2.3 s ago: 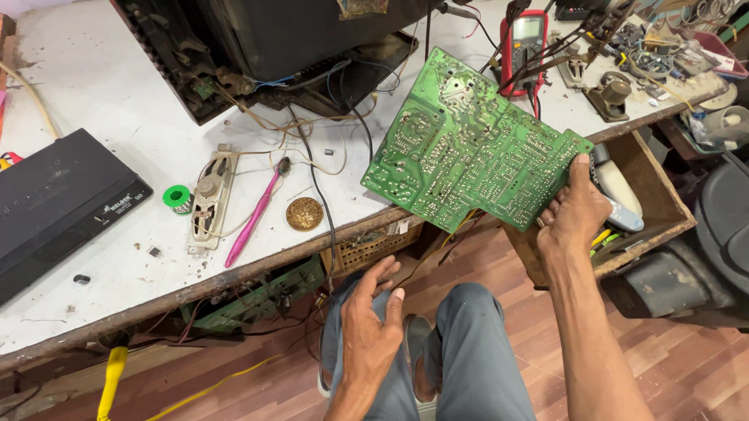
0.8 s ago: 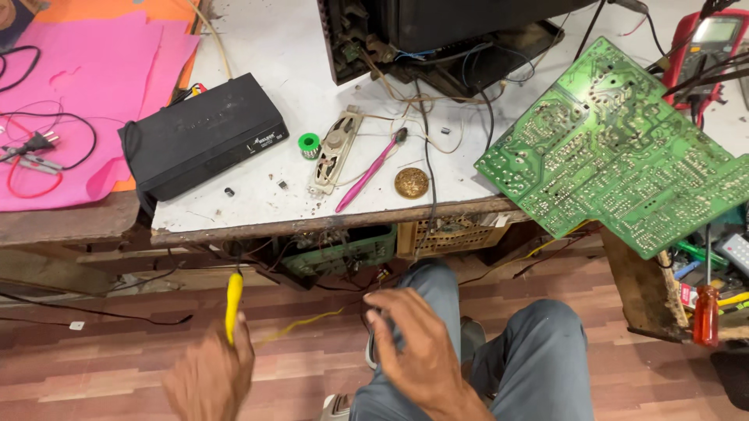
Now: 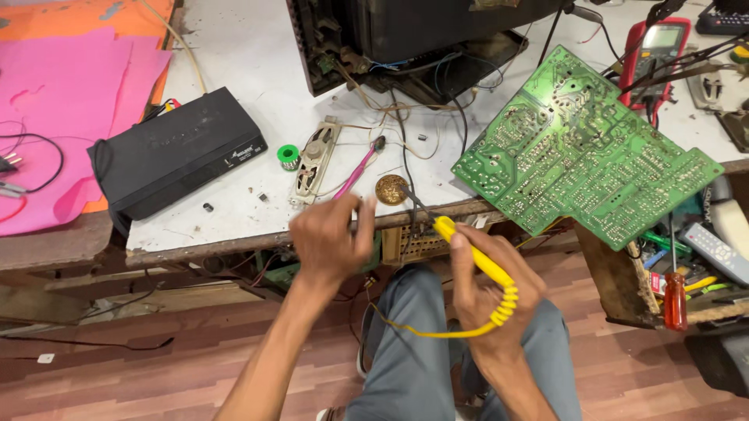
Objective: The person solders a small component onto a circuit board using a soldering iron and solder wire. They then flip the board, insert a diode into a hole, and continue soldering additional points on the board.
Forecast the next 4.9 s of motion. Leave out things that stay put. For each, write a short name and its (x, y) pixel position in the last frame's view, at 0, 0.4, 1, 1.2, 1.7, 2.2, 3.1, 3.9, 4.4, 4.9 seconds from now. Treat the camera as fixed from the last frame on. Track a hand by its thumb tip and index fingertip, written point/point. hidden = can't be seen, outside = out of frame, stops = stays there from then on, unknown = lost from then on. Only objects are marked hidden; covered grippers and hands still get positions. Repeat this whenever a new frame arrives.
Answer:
yellow soldering iron: (462, 243) (461, 232) (633, 316) (615, 312) (604, 305) (606, 301) (609, 301) (532, 281) (602, 300) (596, 299)
pink toothbrush: (358, 171) (368, 164) (378, 166) (377, 167) (373, 170) (368, 168) (369, 164) (365, 167) (374, 172) (389, 183)
left hand: (372, 198)/(359, 215) (386, 177)/(372, 190) (393, 177)/(378, 194) (391, 178)/(376, 194) (373, 183)/(366, 177) (366, 186)/(359, 173) (364, 185)/(353, 192) (360, 188)/(352, 219) (371, 185)/(359, 211) (382, 195)/(368, 221)
right hand: (461, 235)/(463, 226) (454, 225)/(458, 214) (651, 325)/(645, 312) (625, 315)/(621, 304) (612, 306)/(610, 295) (615, 301)/(611, 291) (626, 301)/(613, 294) (555, 287)/(535, 281) (616, 305)/(611, 293) (604, 298)/(599, 287)

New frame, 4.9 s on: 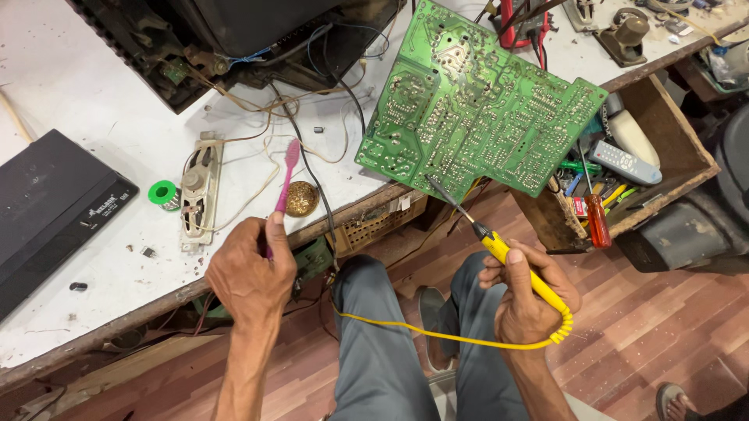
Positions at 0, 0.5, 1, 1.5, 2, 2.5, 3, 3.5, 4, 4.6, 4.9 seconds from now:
yellow soldering iron: (509, 257) (507, 255) (503, 252) (502, 255) (437, 257) (356, 249) (483, 279) (474, 265) (456, 263) (459, 262) (501, 268)
pink toothbrush: (283, 195) (342, 207) (365, 209) (360, 214) (283, 214) (262, 221) (319, 228) (346, 231) (348, 231) (395, 215) (400, 223)
left hand: (273, 214)/(269, 245) (335, 224)/(318, 243) (355, 228)/(341, 241) (349, 232)/(332, 248) (280, 235)/(271, 256) (257, 239)/(250, 258) (310, 246)/(300, 263) (337, 247)/(325, 264) (339, 248)/(327, 265) (382, 232)/(368, 247) (392, 232)/(379, 251)
right hand: (516, 254)/(512, 243) (514, 253)/(512, 241) (510, 252)/(509, 240) (515, 254)/(503, 244) (443, 252)/(433, 244) (339, 241)/(341, 226) (480, 268)/(489, 260) (469, 253)/(476, 246) (447, 259)/(450, 243) (448, 255)/(454, 242) (491, 261)/(501, 246)

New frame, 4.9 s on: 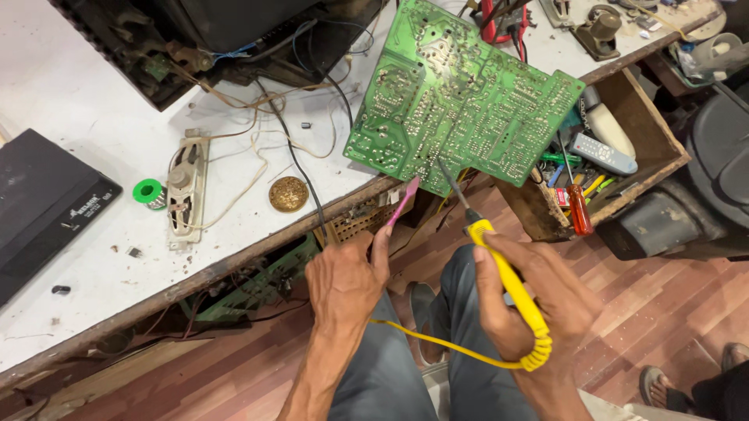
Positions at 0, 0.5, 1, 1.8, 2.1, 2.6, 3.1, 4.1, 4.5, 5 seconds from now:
yellow soldering iron: (494, 255) (509, 262) (477, 261) (470, 256) (469, 255) (468, 257) (471, 257) (474, 301) (483, 315) outside
pink toothbrush: (393, 218) (386, 229) (381, 227) (379, 229) (380, 229) (379, 228) (379, 228) (265, 225) (253, 190) (255, 196)
left hand: (385, 226)/(373, 246) (379, 242)/(365, 261) (374, 241)/(360, 261) (373, 242)/(363, 254) (374, 242)/(361, 265) (373, 242)/(360, 265) (373, 244)/(359, 267) (267, 242)/(248, 256) (259, 203)/(246, 215) (103, 245)/(98, 239)
right hand: (484, 248)/(494, 233) (478, 249)/(485, 238) (458, 253)/(463, 242) (451, 257)/(457, 244) (450, 258)/(456, 244) (453, 259)/(457, 246) (453, 259)/(458, 247) (451, 278)/(456, 264) (454, 286)/(460, 273) (320, 374)/(316, 384)

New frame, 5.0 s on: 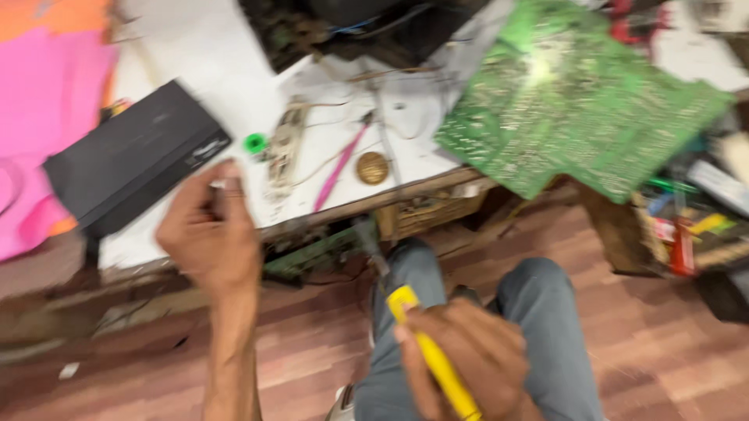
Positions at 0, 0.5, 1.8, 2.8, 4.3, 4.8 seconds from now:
green and tan circuit board: (570, 99) (570, 99) (570, 99) (511, 115) (467, 168) (457, 172)
yellow soldering iron: (419, 333) (219, 319) (214, 285) stops
small orange component: hidden hidden hidden hidden (597, 122) (572, 120)
left hand: (234, 171)/(230, 165) (113, 271)/(96, 225) (511, 185)/(551, 118) (444, 46)/(463, 41) (433, 87)/(450, 69) (422, 88)/(444, 70)
right hand: (401, 321)/(401, 327) (200, 320)/(210, 314) (641, 197)/(629, 188) (600, 249)/(597, 251) (609, 123)/(601, 114) (585, 121)/(576, 113)

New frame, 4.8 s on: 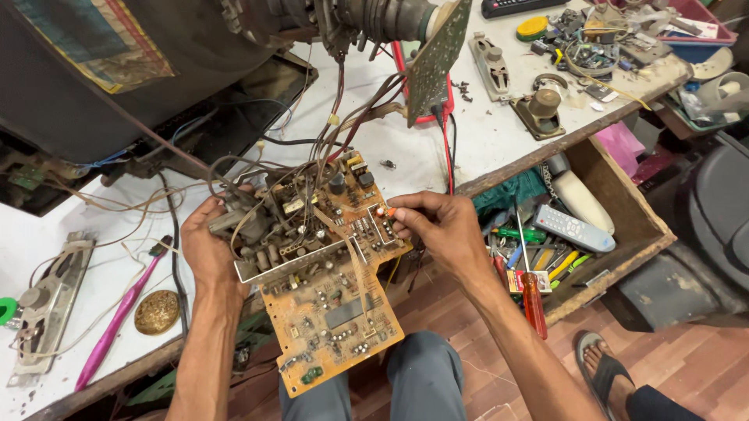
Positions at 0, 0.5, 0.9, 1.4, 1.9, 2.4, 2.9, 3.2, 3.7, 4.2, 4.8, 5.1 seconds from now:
green and tan circuit board: (316, 265) (316, 267) (315, 263) (314, 263) (315, 264) (314, 262) (312, 269) (296, 277) (301, 275) (300, 274) (308, 271) (307, 269)
small orange component: (390, 212) (389, 214) (396, 205) (390, 212) (376, 211) (372, 218) (367, 225) (364, 230) hidden hidden hidden hidden
left hand: (221, 208)/(241, 186) (217, 214)/(233, 191) (217, 215)/(232, 192) (221, 213)/(237, 192) (218, 211)/(232, 191) (216, 208)/(229, 192) (202, 202)/(216, 192) (231, 227)/(208, 205) (259, 238)/(250, 251) (257, 236)/(250, 244) stops
right hand: (400, 212)/(392, 203) (398, 215)/(391, 203) (404, 208)/(397, 195) (395, 215)/(389, 201) (389, 215)/(378, 205) (379, 215)/(370, 207) (375, 223)/(374, 212) (372, 230)/(370, 219) (367, 230)/(364, 219) (367, 226)/(360, 217) (372, 225)/(373, 212) (374, 225)/(371, 217)

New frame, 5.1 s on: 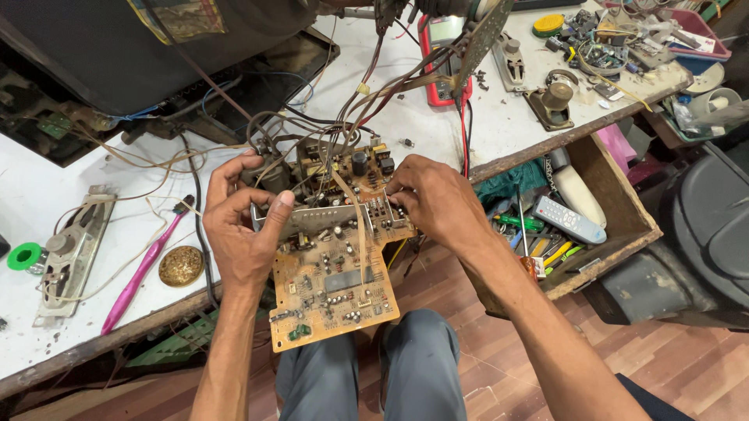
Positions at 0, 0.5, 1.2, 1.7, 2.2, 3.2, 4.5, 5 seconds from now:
right hand: (397, 197)/(394, 190) (399, 195)/(392, 189) (401, 196)/(392, 189) (392, 196)/(394, 188) (397, 195)/(396, 189) (401, 185)/(403, 179) (443, 144)/(454, 129) (451, 149)/(449, 148)

